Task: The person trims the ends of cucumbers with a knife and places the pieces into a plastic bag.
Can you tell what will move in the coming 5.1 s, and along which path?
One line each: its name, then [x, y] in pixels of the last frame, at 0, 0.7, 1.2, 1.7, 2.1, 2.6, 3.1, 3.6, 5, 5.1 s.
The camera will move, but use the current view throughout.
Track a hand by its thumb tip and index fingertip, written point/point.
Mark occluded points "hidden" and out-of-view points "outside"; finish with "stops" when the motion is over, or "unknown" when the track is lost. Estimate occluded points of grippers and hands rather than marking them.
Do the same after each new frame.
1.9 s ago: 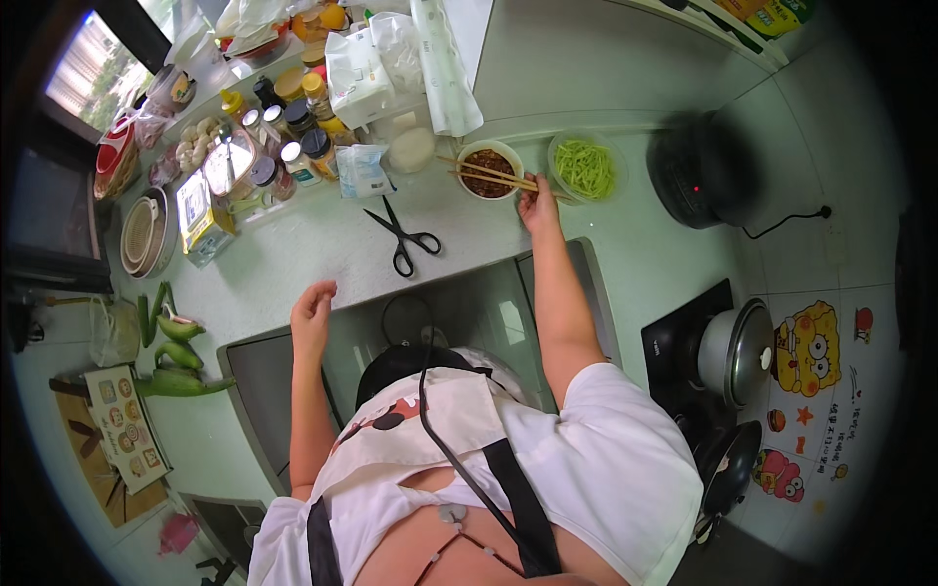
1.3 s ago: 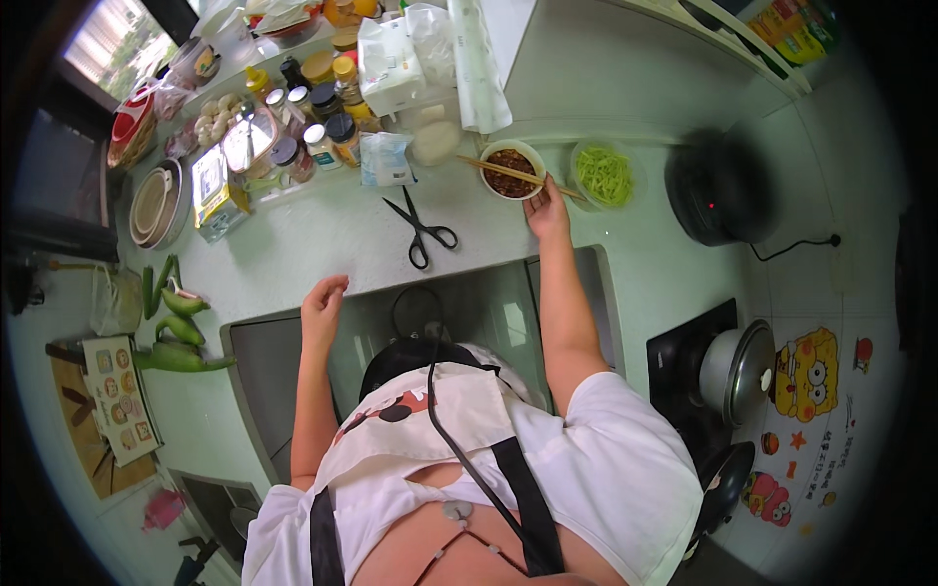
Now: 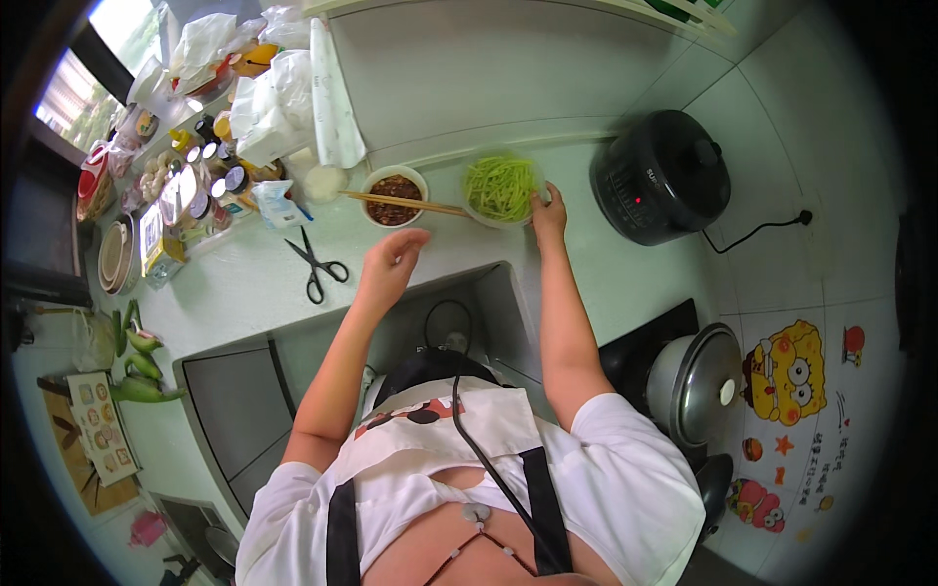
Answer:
clear bowl of shredded green vegetables: [500, 189] [549, 222] [547, 220] [549, 228] [548, 227] [556, 222] [568, 219] [567, 199] [479, 338] [479, 338]
left hand: [417, 246]/[424, 237] [535, 219]/[534, 193] [533, 227]/[525, 197] [529, 212]/[526, 186] [509, 198]/[507, 197] [513, 199]/[516, 201] [512, 201]/[522, 195] [514, 180]/[522, 173] [249, 413]/[252, 398] [236, 449]/[235, 436]
right hand: [532, 194]/[546, 186] [551, 218]/[565, 197] [562, 204]/[557, 190] [569, 227]/[579, 211] [583, 227]/[578, 221] [596, 226]/[582, 219] [612, 216]/[600, 202] [613, 190]/[597, 181] [275, 365]/[269, 360] [243, 418]/[237, 414]

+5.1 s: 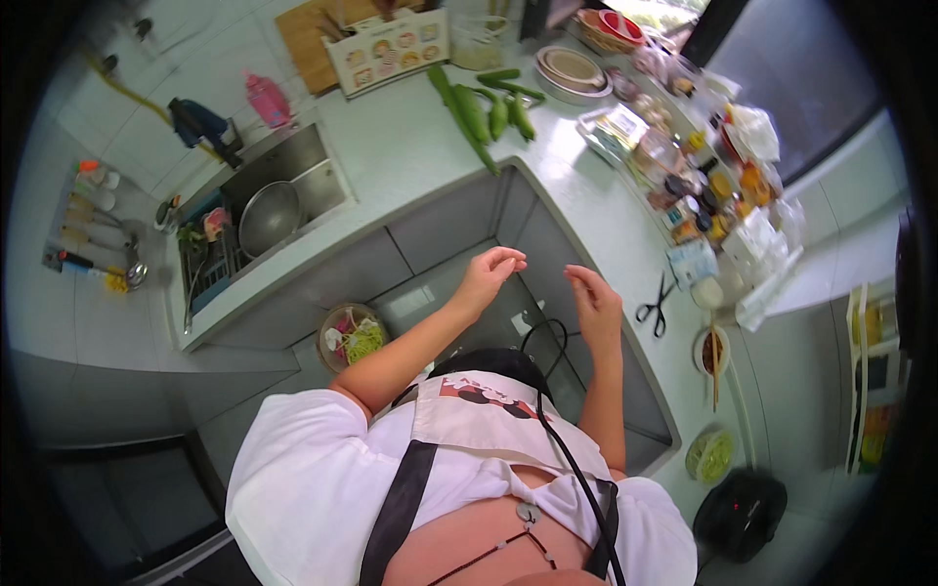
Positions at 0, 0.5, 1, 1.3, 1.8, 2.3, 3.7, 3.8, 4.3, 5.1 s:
cream pot with metal interior: [270, 220] [270, 220] [270, 220] [270, 220] [270, 220] [270, 220] [270, 220] [270, 220] [271, 208] [279, 192]
left hand: [514, 261]/[524, 258] [376, 239]/[385, 233] [268, 219]/[269, 217] [229, 203]/[228, 200] [238, 208]/[237, 206] [222, 213]/[223, 212] [259, 187]/[247, 179] [261, 209]/[249, 202] [250, 242]/[243, 239] [285, 238]/[283, 241]
right hand: [577, 279]/[572, 270] [440, 216]/[433, 210] [299, 159]/[294, 157] [269, 148]/[259, 143] [267, 141]/[269, 142] [240, 156]/[243, 165] [310, 178]/[315, 180] [318, 197]/[329, 195] [318, 194]/[324, 195] [306, 163]/[299, 147]

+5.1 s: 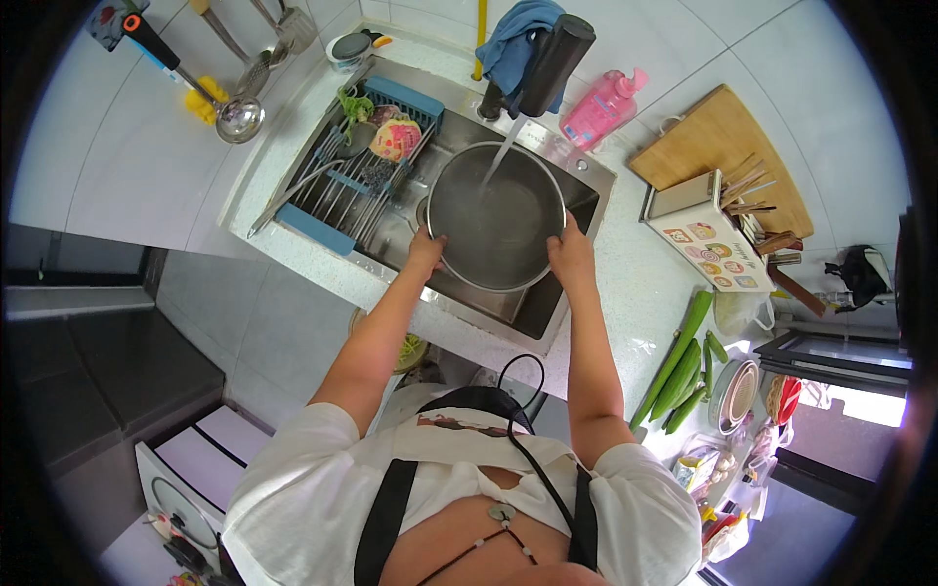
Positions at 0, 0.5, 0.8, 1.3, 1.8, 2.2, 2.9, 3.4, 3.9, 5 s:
cream pot with metal interior: [495, 217] [486, 197] [483, 178] [477, 184] [486, 220] [482, 231] stops
left hand: [443, 235]/[438, 229] [428, 200]/[428, 192] [413, 191]/[414, 177] [411, 198]/[410, 188] [433, 218]/[423, 213] [423, 216]/[420, 207] [445, 213]/[447, 200] [451, 246]/[444, 232] [626, 349]/[627, 339] [640, 435]/[642, 428]
right hand: [552, 239]/[565, 208] [547, 234]/[563, 198] [538, 219]/[554, 190] [534, 219]/[545, 201] [531, 244]/[540, 234] [544, 207]/[554, 199] [505, 189]/[504, 182] [533, 313]/[534, 297] [629, 471]/[638, 462] [557, 545]/[568, 548]

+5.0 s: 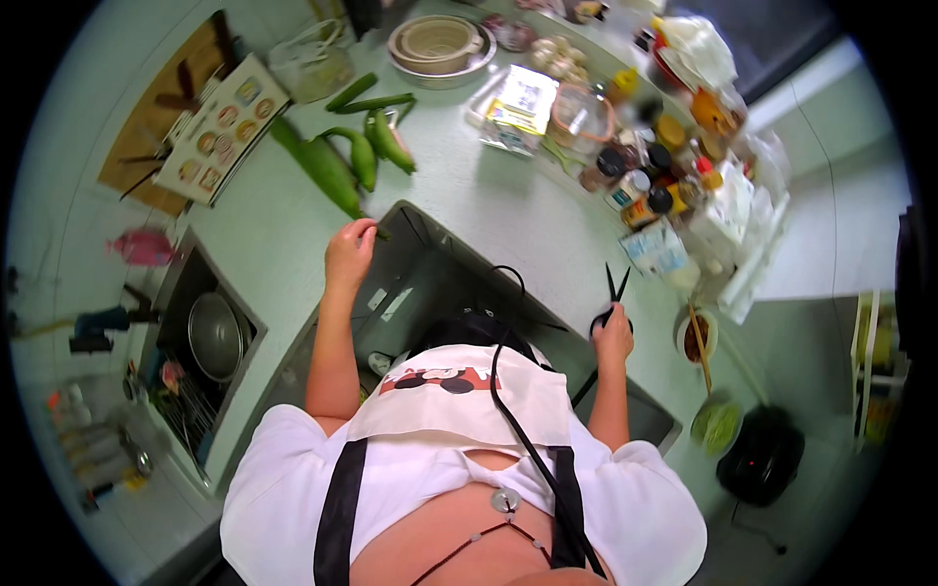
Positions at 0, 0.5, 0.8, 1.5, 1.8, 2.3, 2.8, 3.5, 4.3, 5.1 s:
black scissors: [614, 303] [482, 209] [343, 202] [239, 229] [264, 173] [222, 70] [189, 73] [194, 85] stops
plastic bag of vegetable peels: [312, 63] [312, 63] [312, 63] [312, 63] [312, 63] [312, 63] [312, 63] [312, 63] [311, 65] [387, 83]
left hand: [371, 228]/[371, 222] [323, 263]/[323, 258] [283, 291]/[282, 286] [229, 327]/[230, 321] [226, 282]/[227, 276] [209, 214]/[211, 210] [218, 195]/[219, 191] [228, 197]/[230, 193] [244, 219]/[247, 215] [277, 198]/[282, 190]
right hand: [601, 322]/[617, 306] [493, 249]/[475, 233] [382, 231]/[349, 237] [267, 239]/[261, 228] [288, 178]/[293, 167] [239, 63]/[237, 53] [202, 57]/[187, 55] [201, 68]/[188, 67] [309, 66]/[308, 66] outside

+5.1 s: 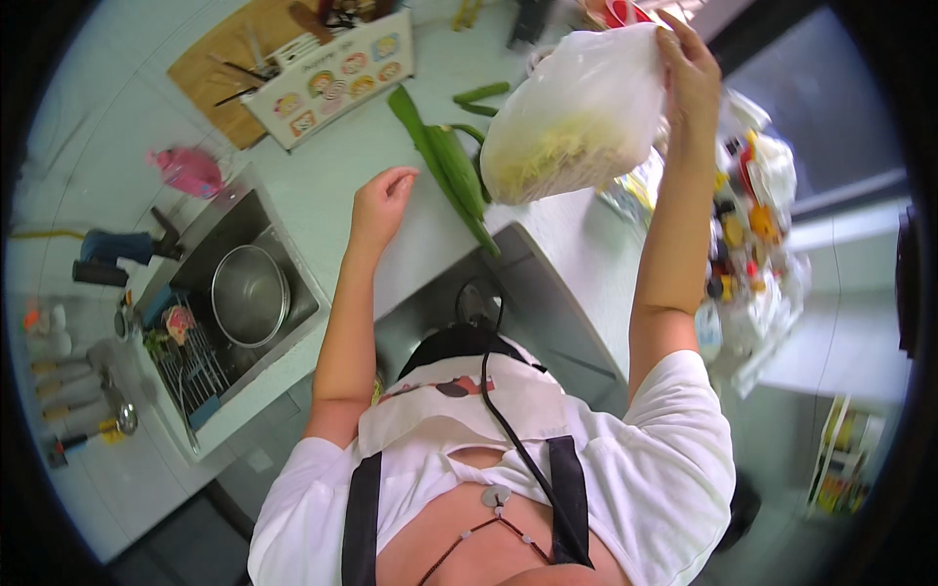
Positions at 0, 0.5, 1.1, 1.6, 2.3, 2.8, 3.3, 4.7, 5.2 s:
plastic bag of vegetable peels: [572, 120] [645, 218] [645, 269] [637, 261] [629, 269] [620, 272] [631, 252] [626, 261] [636, 241]
left hand: [409, 180]/[413, 173] [552, 224]/[548, 215] [611, 270]/[603, 264] [574, 263]/[574, 262] [600, 267]/[607, 254] [551, 241]/[590, 230] [603, 214]/[619, 195] [585, 246]/[609, 227] [493, 186]/[480, 173]
right hand: [662, 34]/[659, 19] [687, 249]/[701, 231] [657, 350]/[661, 344] [628, 303]/[639, 275] [630, 297]/[649, 290] [635, 321]/[658, 294] [654, 265]/[687, 246] [654, 283]/[670, 248] [645, 269]/[643, 250]

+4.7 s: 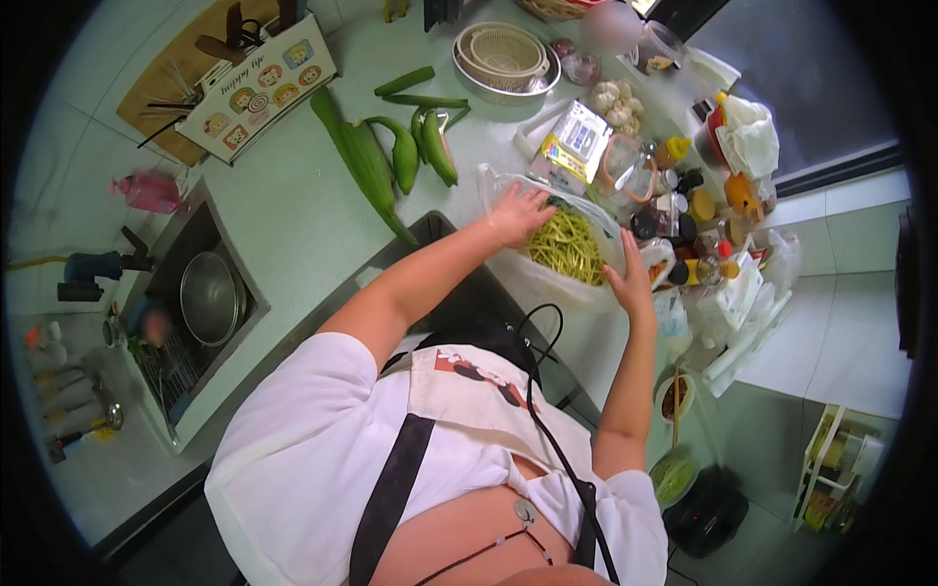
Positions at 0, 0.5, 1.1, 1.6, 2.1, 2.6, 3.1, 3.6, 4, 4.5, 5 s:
plastic bag of vegetable peels: [561, 245] [542, 223] stops
thick green cucumber-like gourd: [369, 166] [369, 166] [360, 163] [252, 231] [239, 235] [226, 236] [223, 242] [301, 199] [461, 210] [536, 246] [527, 265]
cleaver with wooden handle: [220, 50] [220, 50] [220, 50] [220, 50] [220, 50] [226, 46] [175, 38] [398, 122] [622, 224] [573, 269] [556, 263]
left hand: [524, 230]/[552, 208] [409, 173]/[397, 161] [354, 156]/[350, 155] [239, 245]/[242, 218] [223, 248]/[232, 225] [214, 246]/[218, 226] [207, 256]/[219, 232] [305, 209]/[309, 183] [443, 229]/[450, 181] [520, 262]/[530, 229] [526, 270]/[537, 242]
right hand: [606, 269]/[623, 228] [578, 253]/[577, 232] [515, 215]/[508, 198] [311, 116]/[309, 109] [244, 45]/[245, 26] [219, 35]/[235, 16] outside/[201, 5] [477, 245]/[478, 172] [586, 303]/[594, 290] [598, 327]/[607, 316] [586, 311]/[594, 300]

